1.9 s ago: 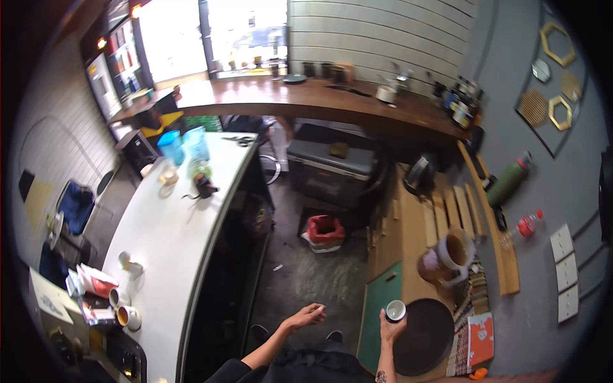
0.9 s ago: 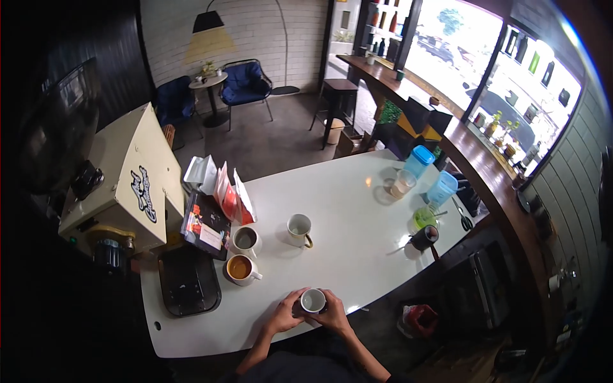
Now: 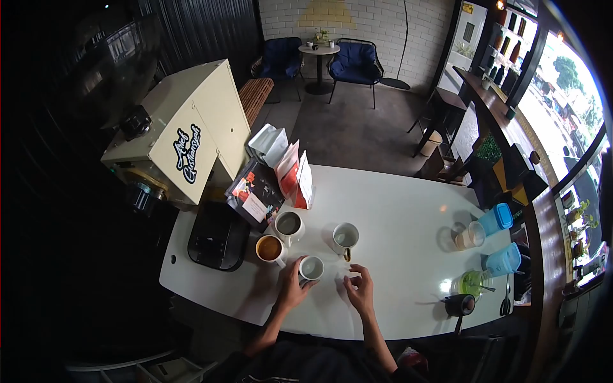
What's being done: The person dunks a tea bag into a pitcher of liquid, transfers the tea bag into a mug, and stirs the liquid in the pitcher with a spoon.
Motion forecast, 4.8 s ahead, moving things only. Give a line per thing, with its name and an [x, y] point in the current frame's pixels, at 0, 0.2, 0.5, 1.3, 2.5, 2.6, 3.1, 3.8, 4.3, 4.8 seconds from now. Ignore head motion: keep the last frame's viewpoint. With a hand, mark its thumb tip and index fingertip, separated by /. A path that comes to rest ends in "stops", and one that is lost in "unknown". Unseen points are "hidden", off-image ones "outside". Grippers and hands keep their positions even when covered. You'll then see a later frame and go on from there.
teal cup with white interior: [310, 269] [310, 270] [291, 286] [256, 271] [263, 259] stops
white mug with gold handle: [345, 238] [345, 238] [345, 237] [349, 248] [353, 259] [353, 259] [349, 275] [353, 275] [404, 282] [426, 283]
left hand: [317, 281]/[306, 256] [318, 281]/[305, 257] [299, 297]/[285, 274] [266, 281]/[249, 260] [270, 273]/[264, 248] [271, 272]/[263, 246] [261, 277]/[253, 256] [349, 292]/[353, 262] [402, 296]/[404, 272] [424, 297]/[424, 270]
right hand: [345, 278]/[351, 266] [347, 271]/[353, 261] [342, 259]/[345, 254] [348, 263]/[343, 271] [346, 274]/[343, 277] [346, 275]/[342, 278] [344, 303]/[353, 299] [384, 366]/[382, 364] [451, 346]/[463, 341] [454, 321]/[481, 307]

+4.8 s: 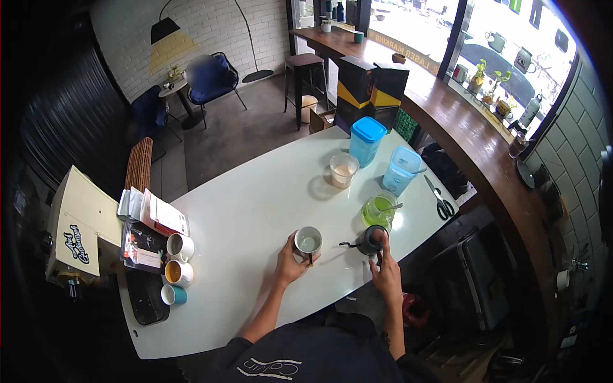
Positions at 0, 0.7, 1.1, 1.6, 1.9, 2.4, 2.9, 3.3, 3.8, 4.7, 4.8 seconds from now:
white mug with gold handle: [307, 242] [319, 243] [325, 249] [325, 250] [323, 248] [319, 241] stops
small black gooseneck kettle: [372, 240] [372, 240] [373, 237] [373, 236] [375, 246] [383, 249] [382, 245] [374, 246] stops
left hand: [318, 255]/[301, 231] [333, 254]/[318, 229] [334, 259]/[326, 233] [335, 258]/[326, 234] [334, 258]/[323, 233] [332, 249]/[318, 228] [329, 251]/[315, 228] [334, 253]/[320, 227] [312, 259]/[304, 218] [324, 264]/[304, 240] [325, 263]/[304, 239]
right hand: [372, 260]/[390, 232] [377, 262]/[383, 231] [376, 260]/[383, 228] [376, 261]/[383, 229] [376, 270]/[387, 239] [385, 271]/[396, 241] [385, 271]/[394, 239] [378, 268]/[395, 238] [444, 270]/[436, 277] [383, 254]/[390, 251] [381, 253]/[390, 247]

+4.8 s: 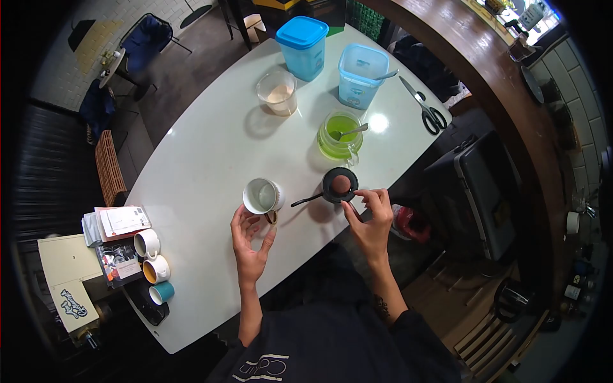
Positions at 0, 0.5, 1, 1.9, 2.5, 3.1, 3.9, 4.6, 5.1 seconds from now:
translucent plastic pitcher: hidden hidden hidden hidden hidden [445, 371] [445, 371] [451, 376] [458, 375]
left hand: [275, 230]/[243, 204] [278, 230]/[243, 205] [277, 228]/[242, 202] [271, 227]/[240, 203] [264, 246]/[251, 227] [391, 326]/[393, 322] [453, 376]/[457, 371] [458, 381]/[467, 368] [458, 377]/[471, 363]
right hand: [346, 202]/[357, 193] [335, 198]/[354, 185] [336, 192]/[347, 176] [334, 191]/[351, 187] [385, 232]/[387, 237] [414, 358]/[406, 366] outside outside outside

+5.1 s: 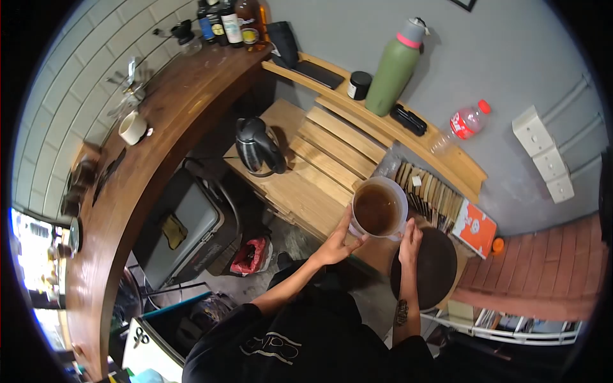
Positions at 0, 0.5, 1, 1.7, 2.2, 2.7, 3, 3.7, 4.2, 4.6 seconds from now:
cream ceramic mug: [133, 127] [133, 127] [133, 127] [133, 128] [135, 127] [141, 141] [276, 195] [322, 212] [325, 207] [325, 207]
tea bag with string and tag: hidden hidden hidden hidden hidden [153, 142] [276, 197] [390, 222] stops
left hand: [366, 238]/[349, 206] [337, 229]/[332, 200] [143, 153]/[142, 145] [142, 130]/[128, 137] [144, 129]/[124, 131] [153, 149]/[137, 128] [284, 218]/[282, 176] [327, 224]/[323, 199] [333, 221]/[322, 193] [319, 231]/[297, 206]
right hand: [412, 220]/[403, 231] [418, 227]/[415, 227] [231, 182]/[233, 184] [191, 160]/[193, 164] [148, 127]/[149, 120] [154, 131]/[156, 132] [266, 182]/[268, 182] [400, 217]/[401, 219] [385, 256]/[386, 258] [372, 263]/[378, 262]

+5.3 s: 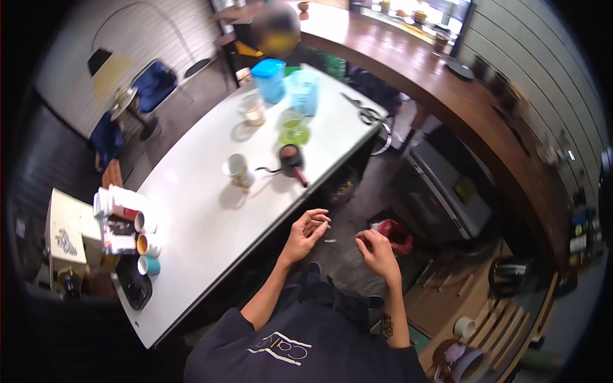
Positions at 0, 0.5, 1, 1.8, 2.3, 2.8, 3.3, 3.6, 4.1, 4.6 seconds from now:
small black gooseneck kettle: [290, 160] [285, 160] [306, 171] outside outside outside outside outside outside outside
tea bag with string and tag: hidden hidden hidden [458, 377] [458, 377] [462, 380] outside [490, 372] stops
left hand: [325, 226]/[326, 211] [251, 220]/[251, 211] [276, 226]/[279, 217] [423, 324]/[427, 322] [444, 371]/[444, 366] [455, 358]/[459, 358] [488, 363]/[489, 364] [501, 368]/[502, 367] [503, 361]/[503, 359] [502, 363]/[503, 362]
right hand: [358, 240]/[358, 236] [293, 175]/[291, 143] [317, 189]/[313, 157] outside outside outside outside outside outside outside

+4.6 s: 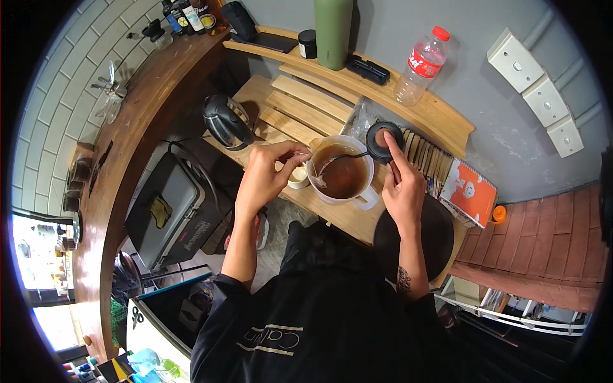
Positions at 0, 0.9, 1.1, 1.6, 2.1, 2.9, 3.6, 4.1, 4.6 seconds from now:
tea bag with string and tag: [319, 179] [324, 184] [328, 186] [327, 187] [328, 190] [329, 185] [329, 181] [332, 189] [331, 191]
left hand: [302, 156]/[305, 150] [320, 168]/[322, 162] [315, 166]/[317, 161] [319, 166]/[320, 162] [312, 163]/[313, 159] [315, 166]/[316, 160] [318, 172]/[321, 167] [317, 167]/[318, 161] [315, 171]/[317, 163]

